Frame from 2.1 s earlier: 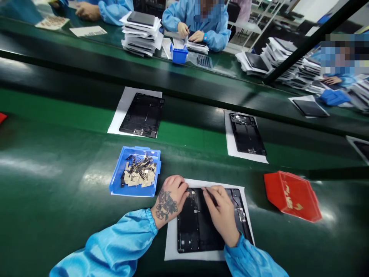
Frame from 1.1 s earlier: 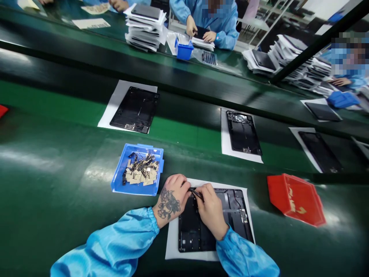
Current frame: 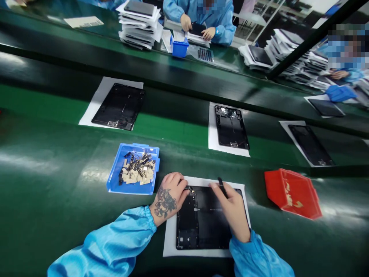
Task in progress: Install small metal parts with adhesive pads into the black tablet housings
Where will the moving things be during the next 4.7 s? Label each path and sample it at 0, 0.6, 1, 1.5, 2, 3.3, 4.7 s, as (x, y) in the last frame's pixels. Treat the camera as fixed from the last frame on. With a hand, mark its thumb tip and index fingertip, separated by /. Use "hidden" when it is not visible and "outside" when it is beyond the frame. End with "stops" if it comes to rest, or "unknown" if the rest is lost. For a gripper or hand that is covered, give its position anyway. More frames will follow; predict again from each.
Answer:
black tweezers: (222, 187) (217, 193) (219, 200) (219, 200) (215, 190) (217, 193) (223, 198)
left hand: (188, 189)/(188, 186) (187, 189)/(189, 186) (187, 189)/(189, 185) (186, 189)/(190, 184) (185, 190)/(189, 184) (185, 195)/(194, 188) (185, 199)/(195, 190)
right hand: (211, 184)/(210, 191) (209, 194)/(205, 187) (208, 200)/(209, 192) (206, 198)/(207, 192) (207, 189)/(208, 187) (207, 191)/(207, 187) (211, 194)/(213, 190)

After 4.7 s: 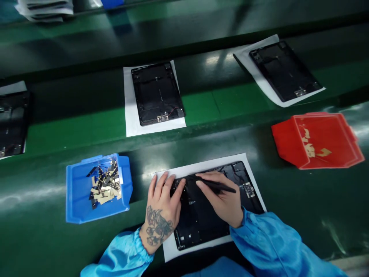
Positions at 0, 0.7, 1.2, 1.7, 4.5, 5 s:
black tweezers: (214, 185) (198, 191) (209, 179) (213, 183) hidden hidden
black tablet housing: (157, 93) (157, 93) (157, 93) (157, 93) (100, 107) (106, 99)
white protective sheet: (153, 99) (153, 99) (153, 99) (153, 99) (98, 112) (104, 105)
left hand: (175, 195)/(184, 180) (172, 195)/(183, 186) (171, 195)/(180, 181) (171, 193)/(179, 181) (184, 186)/(186, 172) (177, 182)/(180, 167)
right hand: (201, 182)/(200, 178) (188, 190)/(184, 188) (196, 180)/(195, 177) (207, 166)/(203, 176) (125, 103)/(131, 101) (127, 87)/(133, 84)

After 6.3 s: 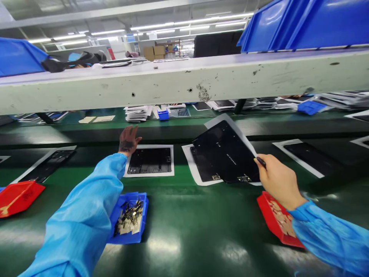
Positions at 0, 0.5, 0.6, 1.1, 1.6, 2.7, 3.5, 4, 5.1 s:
black tweezers: (261, 162) (290, 209) (276, 203) (206, 225) (202, 221) (207, 227) (309, 259) (325, 244) (321, 243)
black tablet housing: (150, 161) (129, 166) stops
white protective sheet: (149, 161) (129, 167) stops
black tablet housing: (228, 154) (240, 233) (243, 239) (208, 269) (200, 272) stops
white protective sheet: (231, 146) (230, 215) (231, 231) (207, 268) (200, 269) stops
small metal part with adhesive pad: hidden hidden hidden hidden hidden (124, 208) (276, 247) (301, 232) (296, 231)
left hand: (146, 135)/(142, 129) (163, 180)/(190, 188) (162, 209)/(189, 215) outside (124, 223)/(127, 225) (123, 205)/(129, 203) (277, 243)/(268, 236) (310, 234)/(299, 232) (298, 230)/(290, 231)
right hand: (259, 163)/(255, 158) (290, 209)/(268, 204) (274, 204)/(260, 203) (204, 227)/(202, 227) (198, 222)/(198, 225) (203, 227)/(202, 229) (284, 248)/(284, 257) (303, 231)/(301, 240) (306, 231)/(305, 240)

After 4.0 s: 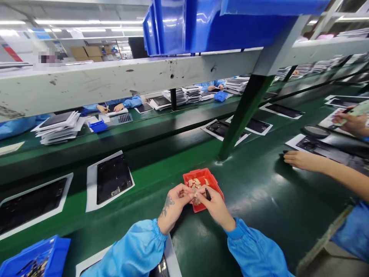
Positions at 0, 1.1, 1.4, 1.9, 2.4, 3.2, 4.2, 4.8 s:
black tweezers: (208, 195) (208, 195) (220, 189) (214, 193) (211, 197) (211, 197) (204, 203) (200, 180)
small metal part with adhesive pad: (194, 194) (195, 194) (193, 183) (199, 189) (198, 189) (196, 191) (179, 204) (114, 238)
left hand: (195, 194)/(193, 195) (194, 193)/(192, 196) (194, 184)/(192, 188) (200, 189)/(199, 192) (198, 188)/(200, 192) (192, 190)/(194, 194) (177, 202)/(181, 197) (106, 238)/(117, 214)
right hand: (196, 193)/(197, 199) (200, 191)/(202, 198) (213, 183)/(212, 190) (205, 187)/(204, 193) (201, 191)/(197, 191) (203, 194)/(201, 197) (189, 198)/(192, 201) (193, 179)/(195, 180)

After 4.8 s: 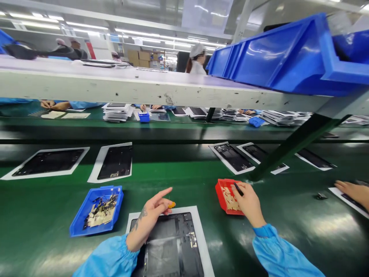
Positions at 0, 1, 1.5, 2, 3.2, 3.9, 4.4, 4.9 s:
black tweezers: (239, 190) (179, 226) (182, 228) (199, 212) (158, 204) (157, 208) stops
small metal part with adhesive pad: (172, 205) (161, 204) (162, 206) (141, 215) (141, 219) (142, 223) stops
left hand: (170, 202)/(171, 190) (157, 203)/(164, 199) (158, 203)/(165, 200) (139, 214)/(143, 201) (136, 227)/(142, 224) (137, 233)/(143, 228) (137, 230)/(140, 233) (137, 230)/(141, 231)
right hand: (233, 187)/(232, 188) (169, 222)/(164, 219) (171, 222)/(162, 219) (187, 215)/(187, 212) (153, 202)/(157, 204) (149, 211)/(151, 211) stops

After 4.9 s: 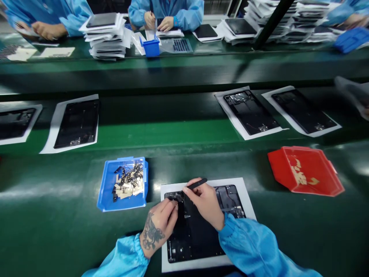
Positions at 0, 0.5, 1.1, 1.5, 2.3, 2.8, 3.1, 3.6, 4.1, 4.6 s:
black tweezers: (195, 185) (194, 185) (194, 186) (195, 187) (201, 185) (200, 187) (199, 189) (202, 188) (201, 191) (192, 194)
left hand: (176, 207)/(180, 206) (175, 206)/(179, 205) (174, 204)/(177, 194) (175, 204)/(177, 194) (177, 205)/(176, 194) (178, 206)/(176, 194) (179, 207)/(178, 194) (182, 208)/(184, 193) (181, 210)/(182, 192) (181, 211)/(183, 196)

